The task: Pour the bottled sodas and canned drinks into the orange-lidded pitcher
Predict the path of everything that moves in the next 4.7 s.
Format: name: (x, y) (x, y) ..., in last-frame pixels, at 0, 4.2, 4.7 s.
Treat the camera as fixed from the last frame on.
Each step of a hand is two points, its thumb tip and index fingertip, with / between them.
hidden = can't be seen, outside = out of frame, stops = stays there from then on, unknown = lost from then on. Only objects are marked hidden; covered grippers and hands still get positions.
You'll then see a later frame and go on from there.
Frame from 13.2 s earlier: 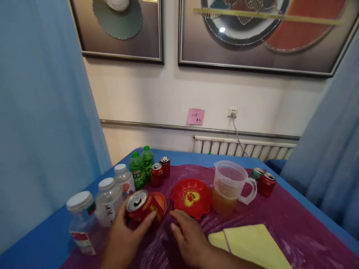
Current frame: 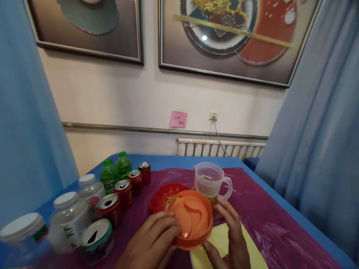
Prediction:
orange pitcher lid: (190, 218) (216, 166) (216, 166)
right hand: (204, 243)/(216, 213) (245, 196)/(242, 198) (213, 231)/(215, 240)

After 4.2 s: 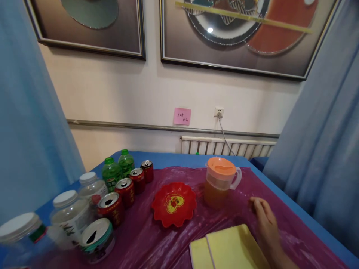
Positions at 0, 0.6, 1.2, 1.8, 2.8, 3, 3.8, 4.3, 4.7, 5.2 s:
green soda can: (98, 240) (98, 240) (98, 240) (98, 240) hidden hidden hidden (102, 247) (97, 243) (146, 219)
right hand: (252, 200)/(249, 201) (216, 237)/(218, 246) (207, 169)/(191, 185) (202, 161)/(191, 177) (174, 171)/(169, 182) (164, 205)/(159, 206) (180, 229)/(180, 230) (187, 236)/(183, 242) (187, 237)/(182, 242) (185, 237)/(182, 238)

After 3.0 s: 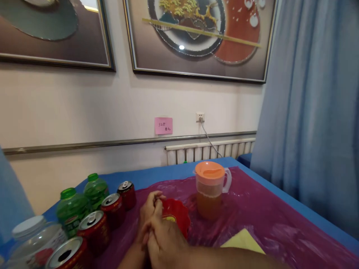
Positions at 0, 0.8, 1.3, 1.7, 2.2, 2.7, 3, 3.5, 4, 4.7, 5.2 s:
green soda can: hidden hidden outside outside (123, 268) (178, 220) (183, 213) (182, 214) (177, 218) (168, 213) (166, 214)
orange pitcher lid: (210, 170) (210, 170) (210, 170) (210, 170) (210, 170) (210, 170) (210, 170) (210, 170) (210, 170) (210, 170) (204, 166)
clear plastic pitcher: (210, 194) (210, 194) (210, 194) (210, 194) (210, 194) (210, 194) (210, 194) (210, 194) (210, 194) (210, 194) (203, 190)
right hand: (150, 237)/(143, 241) (175, 265)/(176, 265) outside outside outside (173, 251)/(186, 206) (183, 231)/(187, 200) (179, 236)/(187, 204) (179, 239)/(180, 207) (233, 185)/(236, 180) unknown

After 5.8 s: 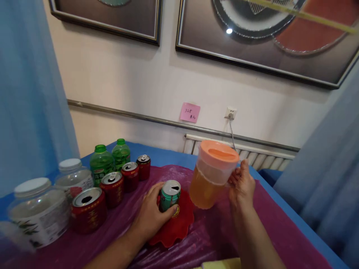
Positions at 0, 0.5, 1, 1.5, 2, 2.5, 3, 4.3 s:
orange pitcher lid: (219, 152) (214, 168) (204, 150) (214, 164) (220, 169) stops
clear plastic pitcher: (210, 179) (220, 193) (205, 180) (213, 189) stops
folded yellow cloth: (222, 265) (222, 265) (222, 265) (222, 265) (222, 265) outside outside outside
right hand: (246, 157)/(240, 173) (238, 165)/(242, 179) (233, 150)/(233, 165) (240, 169)/(238, 183) (243, 181)/(238, 189) outside/(250, 250) (269, 219)/(275, 207) (236, 169)/(232, 176)

